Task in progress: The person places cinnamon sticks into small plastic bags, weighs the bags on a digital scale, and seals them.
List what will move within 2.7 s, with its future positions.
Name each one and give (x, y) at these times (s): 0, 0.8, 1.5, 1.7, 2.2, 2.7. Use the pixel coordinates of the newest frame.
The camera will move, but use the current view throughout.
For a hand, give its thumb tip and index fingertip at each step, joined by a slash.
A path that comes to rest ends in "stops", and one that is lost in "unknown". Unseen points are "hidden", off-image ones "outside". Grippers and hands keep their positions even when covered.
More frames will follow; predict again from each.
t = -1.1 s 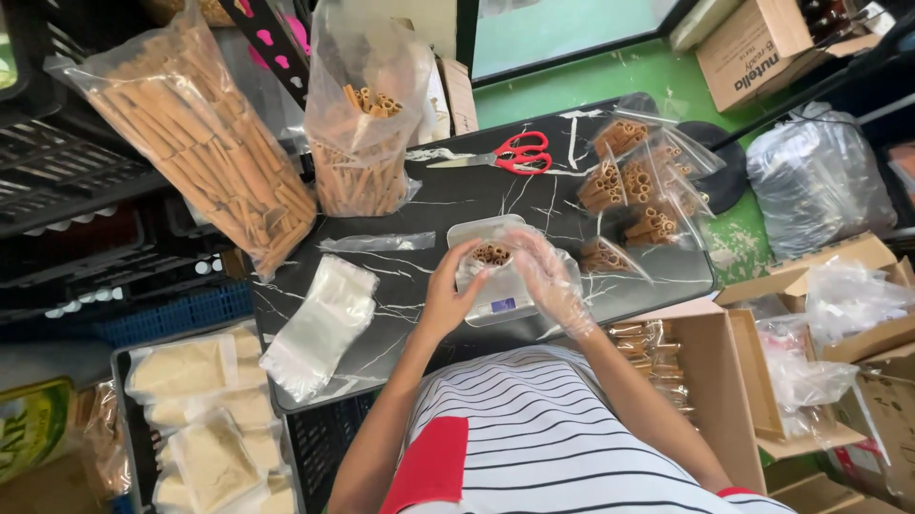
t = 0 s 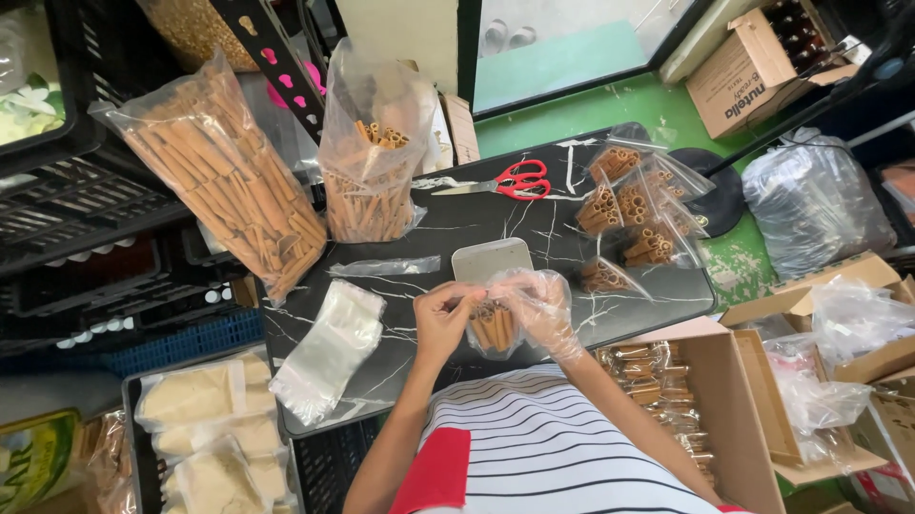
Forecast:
small clear bag of cinnamon sticks: (493, 321) (487, 312) (473, 283) (490, 273) (530, 172) (576, 188)
left hand: (484, 290)/(484, 290) (474, 266)/(479, 271) (472, 254)/(473, 259) (491, 231)/(492, 237) (510, 159)/(513, 159) (557, 194)/(556, 189)
right hand: (486, 291)/(490, 290) (476, 281)/(478, 279) (477, 267)/(481, 270) (509, 262)/(507, 264) (638, 280)/(647, 269) (631, 259)/(631, 258)

